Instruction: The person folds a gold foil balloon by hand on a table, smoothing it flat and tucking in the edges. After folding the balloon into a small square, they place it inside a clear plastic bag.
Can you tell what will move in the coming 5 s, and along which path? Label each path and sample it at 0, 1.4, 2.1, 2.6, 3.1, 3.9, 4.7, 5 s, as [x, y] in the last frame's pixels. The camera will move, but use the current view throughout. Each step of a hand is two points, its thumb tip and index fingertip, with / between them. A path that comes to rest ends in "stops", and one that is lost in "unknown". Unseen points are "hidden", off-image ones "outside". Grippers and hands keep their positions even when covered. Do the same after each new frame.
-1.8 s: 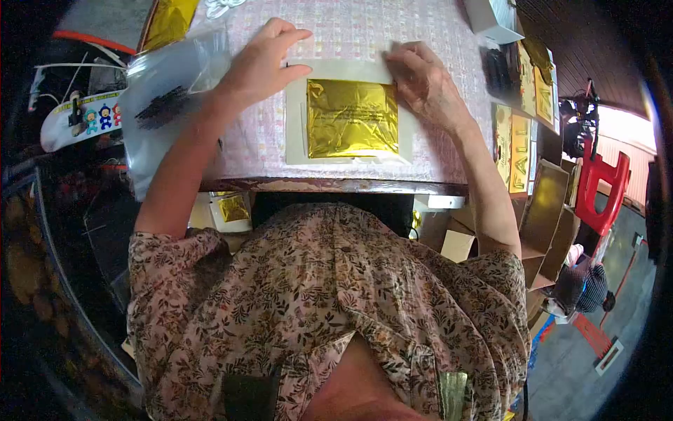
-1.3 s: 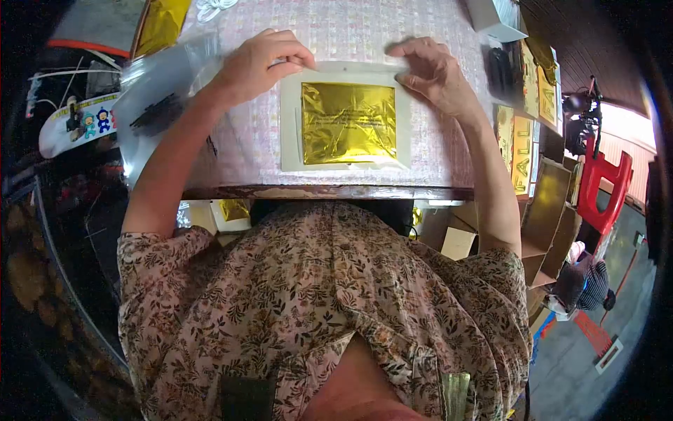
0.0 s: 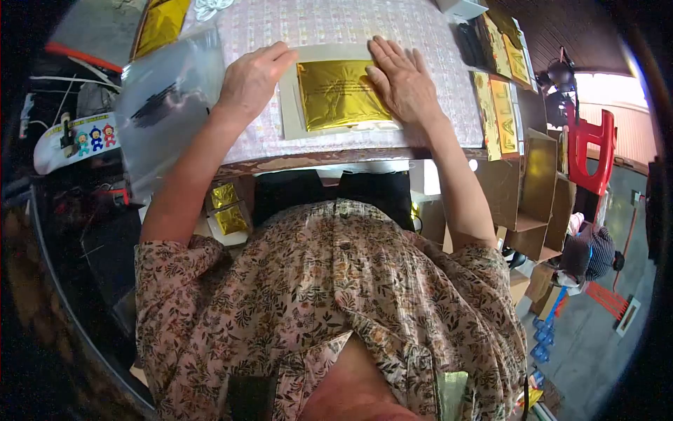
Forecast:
clear bag with folded gold balloons and card: [339, 93] [349, 78] [145, 251] [222, 200] [219, 218] hidden hidden hidden
left hand: [276, 67]/[293, 55] [282, 47]/[274, 59] [156, 297]/[158, 293] [248, 250]/[241, 243] [131, 236]/[127, 230] outside outside outside
right hand: [367, 69]/[375, 39] [423, 40]/[409, 36] [344, 156]/[330, 150] [400, 137]/[388, 134] [413, 77]/[403, 73] outside outside outside

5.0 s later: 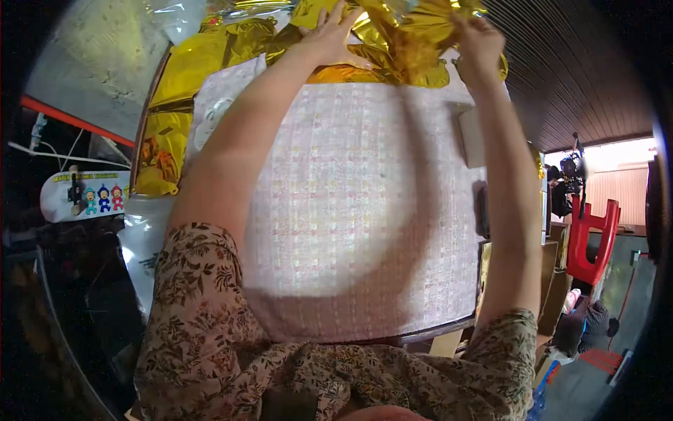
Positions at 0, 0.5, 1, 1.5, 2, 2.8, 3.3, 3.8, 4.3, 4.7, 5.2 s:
gold foil letter A balloon: [421, 37] [551, 71] [371, 198] [389, 249] [366, 240] [348, 217] [340, 212] [331, 208] [332, 236] stops
gold foil letter balloon: [184, 84] [184, 84] [184, 84] [184, 84] [184, 84] [184, 84] [184, 84] [203, 103] [211, 102] [208, 102] [200, 108]
bunch of white ribbon coils: [213, 119] [213, 119] [213, 119] [213, 119] [213, 119] [225, 133] [221, 125] [212, 127] stops
left hand: [365, 65]/[361, 9] [364, 46]/[350, 21] [299, 137]/[304, 136] [394, 231]/[365, 156] [290, 215]/[244, 166] [223, 135]/[228, 113] [223, 113]/[221, 102] [155, 145]/[160, 129] [158, 162]/[157, 154] [159, 162]/[160, 151] [141, 140]/[148, 143]

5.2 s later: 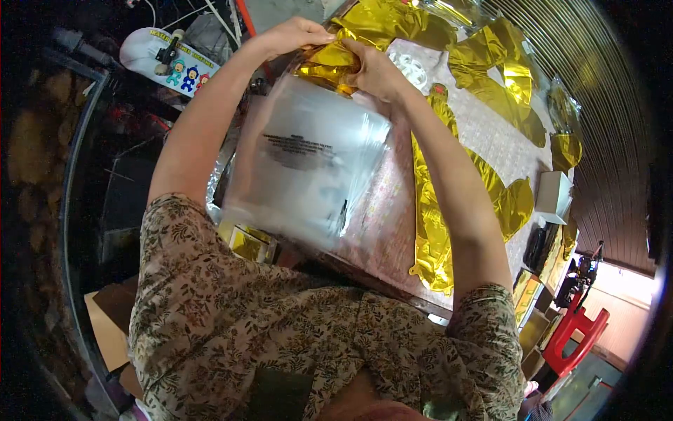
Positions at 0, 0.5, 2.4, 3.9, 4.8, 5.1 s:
gold foil letter balloon: [339, 53] [340, 55] hidden [466, 214] [465, 211] [459, 218]
left hand: [334, 40]/[329, 47] [318, 46]/[322, 44] [380, 41]/[382, 23] [464, 148]/[454, 99] [475, 135]/[460, 92] [475, 159]/[454, 128]
right hand: [346, 76]/[345, 40] [355, 46]/[356, 47] unknown

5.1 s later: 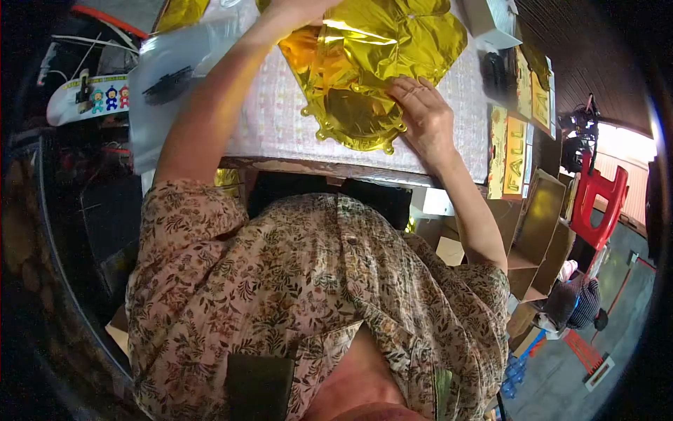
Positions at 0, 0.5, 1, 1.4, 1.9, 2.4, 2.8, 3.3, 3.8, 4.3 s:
gold foil letter balloon: [357, 61] [365, 67] [367, 69] [368, 68] [371, 66] [371, 66] [373, 73] [373, 59] stops
left hand: outside [337, 46]/[308, 11] [341, 56]/[309, 12] [342, 55]/[315, 14] [343, 35]/[344, 20] [341, 53]/[314, 17] [339, 54]/[317, 15] [320, 33]/[320, 15] [356, 39]/[352, 19] [311, 3]/outside
right hand: [402, 107]/[390, 88] [401, 115]/[388, 93] [403, 94]/[410, 74] [399, 85]/[408, 74] [399, 79]/[396, 82] [391, 107]/[393, 112] [390, 112]/[393, 120] [384, 121]/[389, 130] stops

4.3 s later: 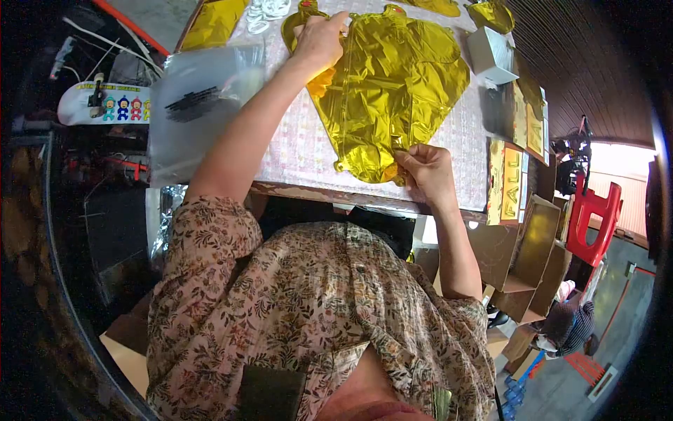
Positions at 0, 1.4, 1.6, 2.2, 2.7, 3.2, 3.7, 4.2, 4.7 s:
gold foil letter balloon: [531, 102] [531, 102] [531, 102] [531, 102] [531, 102] [531, 102] [538, 89] [541, 95] [545, 84]

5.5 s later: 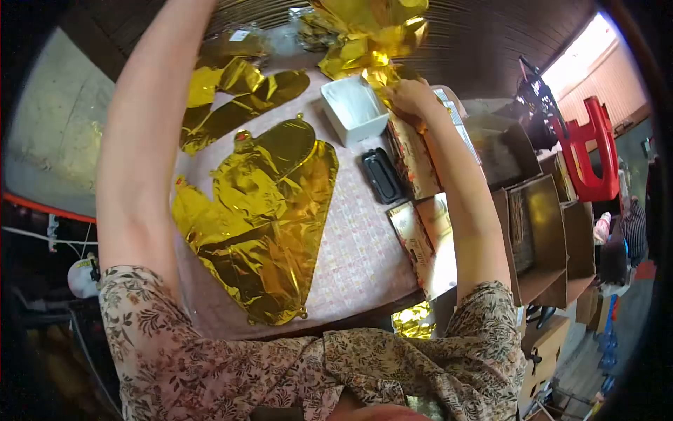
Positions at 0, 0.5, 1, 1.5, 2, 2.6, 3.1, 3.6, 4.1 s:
gold foil letter balloon: [344, 36] [182, 70] [154, 201] [215, 132] [246, 235] [242, 251] [244, 246] stops

